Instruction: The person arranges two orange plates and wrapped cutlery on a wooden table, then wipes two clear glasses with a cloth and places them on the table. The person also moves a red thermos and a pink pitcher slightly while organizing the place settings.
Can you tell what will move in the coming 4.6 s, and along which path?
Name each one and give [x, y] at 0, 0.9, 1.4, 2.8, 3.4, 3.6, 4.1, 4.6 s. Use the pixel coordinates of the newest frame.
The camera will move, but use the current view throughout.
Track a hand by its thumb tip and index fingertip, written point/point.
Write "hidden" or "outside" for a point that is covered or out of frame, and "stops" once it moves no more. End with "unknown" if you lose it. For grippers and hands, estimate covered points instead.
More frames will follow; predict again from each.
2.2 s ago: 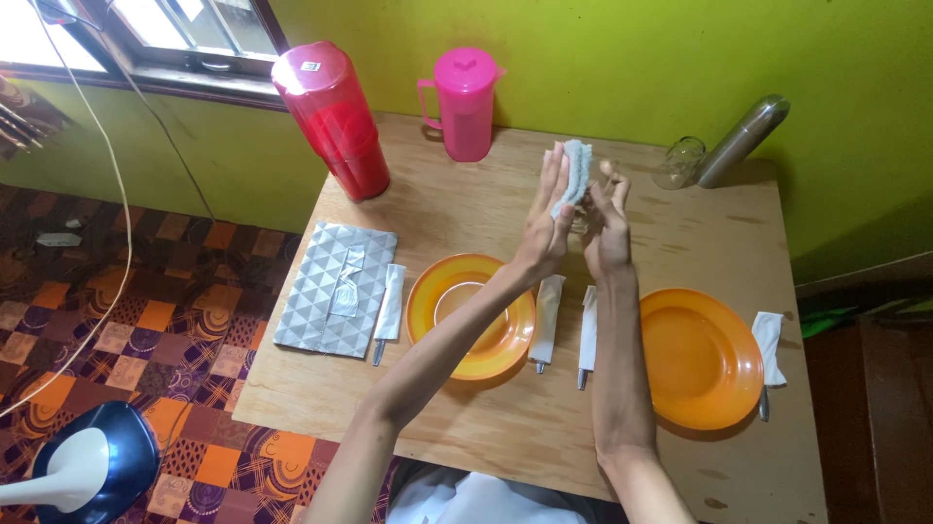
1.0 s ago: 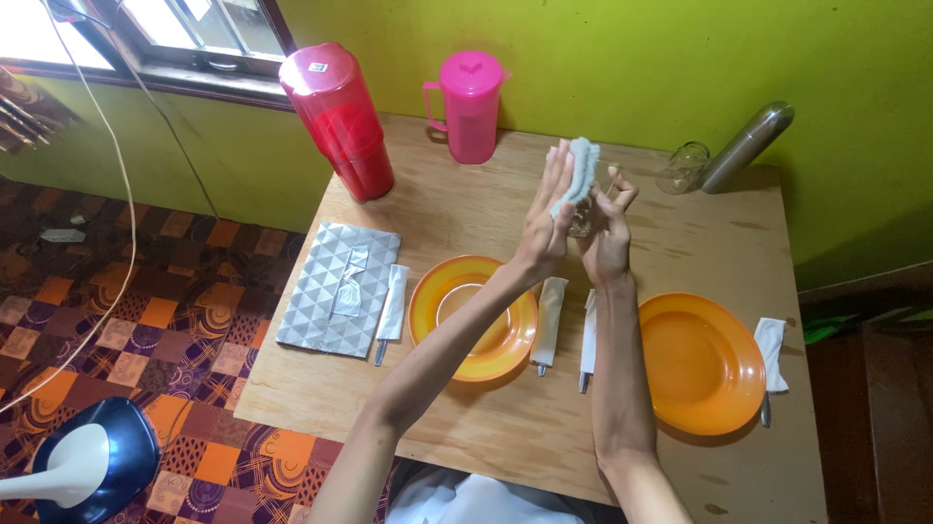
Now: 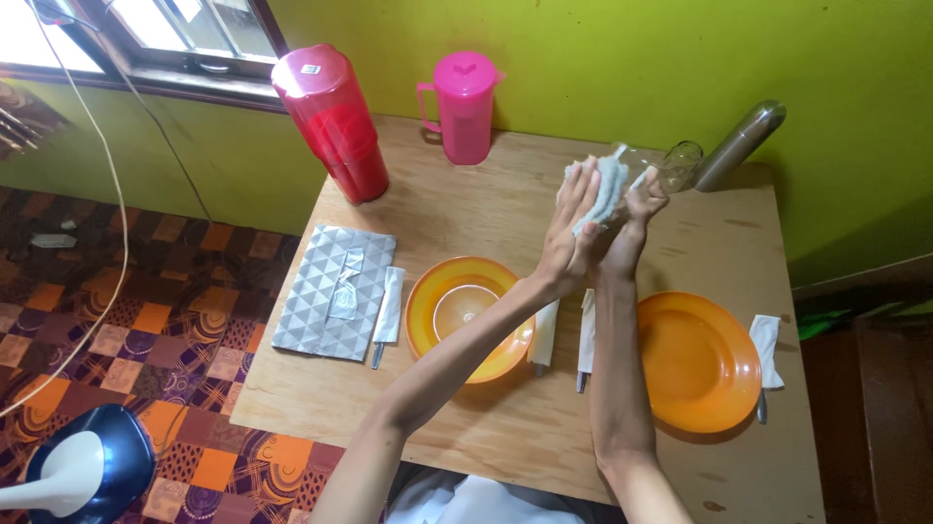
clear drinking glass: [624, 185] [637, 177] [606, 200] [601, 202] [623, 183] [617, 186] [598, 204] [617, 191]
light grey cloth: [602, 191] [617, 196] [600, 169] [591, 169] [605, 201] [603, 198] [586, 166] [601, 204]
left hand: [592, 223]/[598, 171] [615, 234]/[628, 183] [595, 203]/[601, 150] [594, 200]/[602, 151] [606, 233]/[610, 183] [606, 232]/[609, 183] [590, 198]/[591, 148] [602, 238]/[605, 190]
right hand: [637, 192]/[647, 184] [661, 186]/[654, 160] [612, 195]/[620, 184] [613, 191]/[621, 185] [651, 184]/[643, 165] [639, 187]/[635, 175] [605, 198]/[609, 180] [644, 193]/[645, 176]

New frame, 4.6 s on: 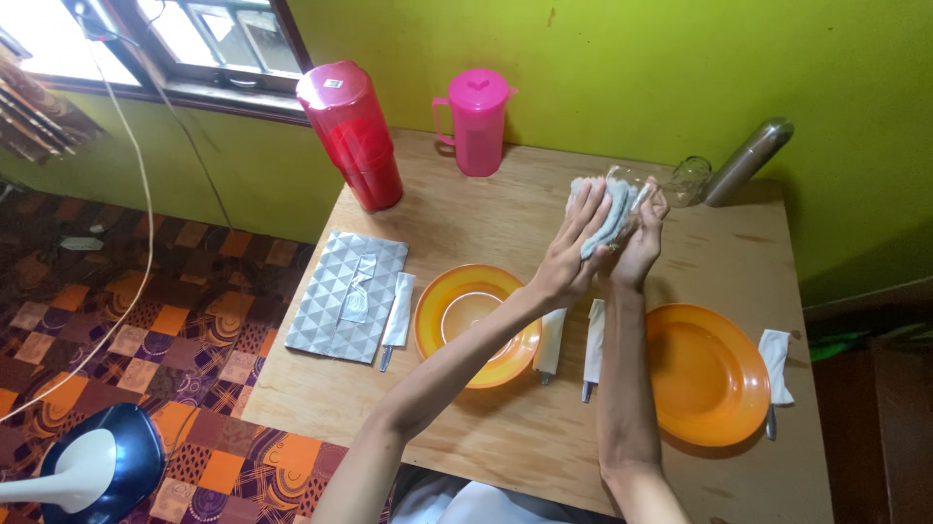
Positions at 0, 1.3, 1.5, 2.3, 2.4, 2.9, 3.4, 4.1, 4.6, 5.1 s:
clear drinking glass: [624, 201] [608, 216] [624, 209] [614, 210] [606, 212] [619, 212] [636, 190] [617, 211] [648, 189] [637, 203]
light grey cloth: [606, 213] [594, 171] [604, 187] [598, 188] [594, 179] [608, 174] [611, 215] [609, 167] [622, 212] [612, 191]
left hand: [607, 246]/[611, 198] [597, 206]/[593, 153] [600, 220]/[603, 168] [599, 222]/[599, 168] [599, 212]/[594, 158] [603, 206]/[605, 155] [610, 245]/[615, 196] [604, 200]/[608, 147] [624, 244]/[628, 196] [612, 225]/[611, 171]
right hand: [651, 203]/[652, 186] [617, 205]/[627, 186] [632, 204]/[646, 194] [624, 199]/[630, 184] [620, 202]/[625, 184] [631, 201]/[641, 182] [661, 200]/[672, 192] [628, 204]/[628, 181] [656, 195]/[651, 174] [644, 204]/[657, 186]

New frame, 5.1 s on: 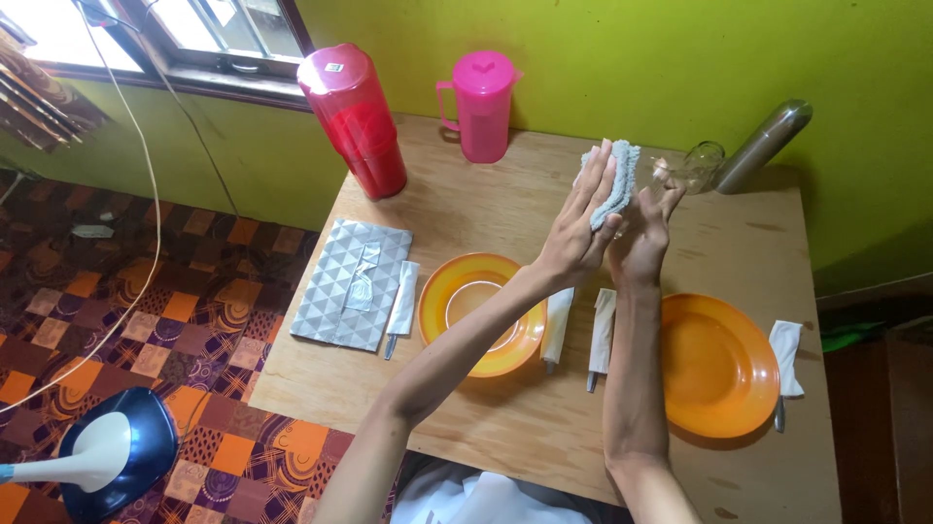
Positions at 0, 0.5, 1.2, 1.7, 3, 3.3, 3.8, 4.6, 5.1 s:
clear drinking glass: [641, 191] [638, 199] [648, 182] [624, 210] [624, 210] [635, 209] [667, 181] [618, 213] [662, 195]
light grey cloth: [615, 179] [625, 160] [627, 186] [619, 156] [612, 158] [625, 174] [627, 214] [609, 165] [632, 192]
left hand: [616, 214]/[614, 159] [622, 200]/[625, 143] [627, 223]/[635, 168] [615, 197]/[614, 137] [612, 195]/[612, 137] [622, 214]/[623, 155] [623, 251]/[633, 199] [603, 205]/[608, 142] [633, 236]/[640, 180]
right hand: [649, 192]/[663, 173] [651, 197]/[659, 186] [662, 193]/[659, 164] [626, 206]/[651, 181] [630, 204]/[631, 175] [645, 193]/[649, 183] [686, 192]/[688, 178] [632, 213]/[651, 192] [658, 196]/[670, 181]

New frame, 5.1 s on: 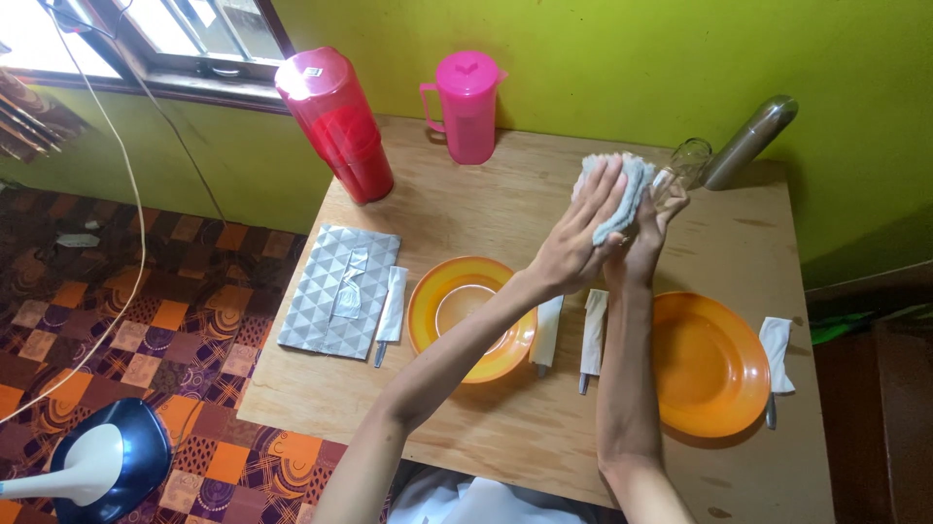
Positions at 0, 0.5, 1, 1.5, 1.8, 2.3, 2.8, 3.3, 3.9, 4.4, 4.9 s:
clear drinking glass: [650, 192] [622, 189] [614, 206] [632, 181] [622, 181] [583, 197] [580, 194] [580, 198] [561, 203] [548, 205] [539, 214]
light grey cloth: [618, 191] [609, 197] [604, 153] [606, 200] [608, 194] [576, 140] [504, 197] [477, 197] stops
left hand: [621, 235]/[627, 178] [614, 237]/[619, 182] [603, 190]/[610, 134] [610, 240]/[616, 188] [606, 232]/[608, 181] [555, 151]/[565, 110] [484, 173]/[476, 186] [455, 186]/[454, 162] [527, 182]/[535, 185] [534, 193]/[537, 200] [529, 206]/[531, 204]
right hand: [647, 193]/[658, 179] [646, 187]/[641, 160] [634, 193]/[630, 174] [659, 194]/[669, 184] [637, 181]/[659, 162] [590, 189]/[615, 165] [583, 186]/[621, 162] [576, 195]/[602, 179] [547, 213]/[588, 176] [536, 222]/[569, 182] [530, 232]/[562, 194]

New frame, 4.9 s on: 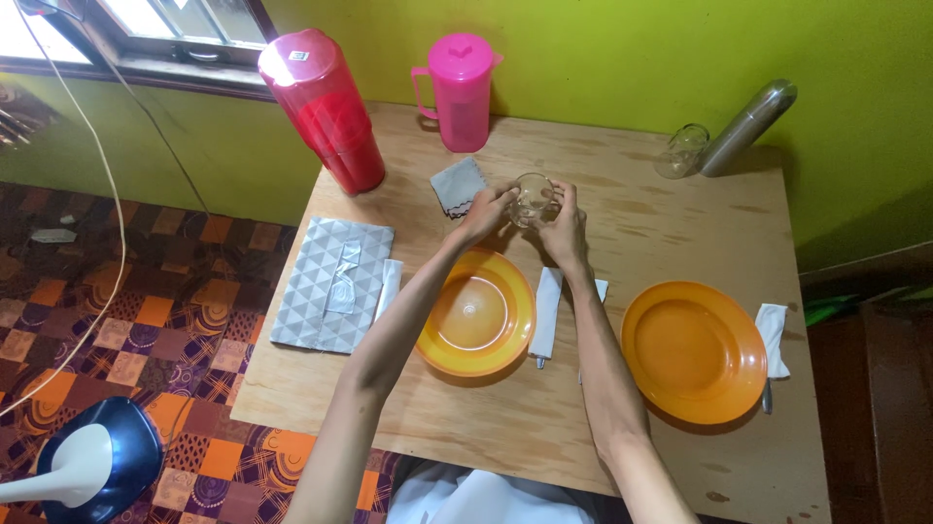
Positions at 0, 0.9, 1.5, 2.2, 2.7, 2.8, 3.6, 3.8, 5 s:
left hand: [520, 192]/[523, 190] [511, 189]/[512, 192] [503, 192]/[508, 189] [486, 187]/[487, 168] [475, 202]/[465, 180] [476, 201]/[466, 179] [480, 191]/[472, 169] [481, 194]/[472, 170] [470, 199]/[463, 179]
right hand: [522, 219]/[554, 180] [522, 225]/[543, 189] [520, 225]/[540, 190] [527, 230]/[549, 187] [546, 244]/[558, 211] [545, 244]/[558, 216] [551, 245]/[558, 213] [552, 248]/[559, 216] [657, 200]/[672, 156]

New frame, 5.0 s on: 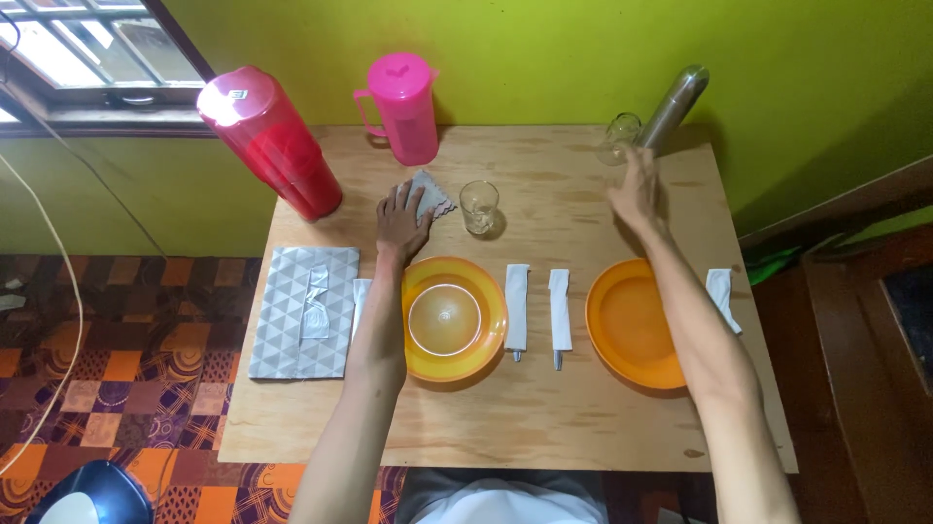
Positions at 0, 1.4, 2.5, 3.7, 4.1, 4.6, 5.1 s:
clear drinking glass: [618, 138] [622, 138] [627, 142] [613, 187] [623, 181] [625, 182] [612, 182]
left hand: [433, 210]/[423, 190] [437, 204]/[427, 187] [439, 203]/[429, 184] [439, 192]/[435, 181] [430, 193]/[412, 169] [413, 190]/[391, 191] [408, 191]/[398, 194]
right hand: [610, 188]/[618, 146] [610, 120]/[623, 125] [629, 126]/[656, 114] [641, 196]/[609, 190] [650, 190]/[617, 184] [653, 190]/[618, 184] [638, 193]/[611, 184]

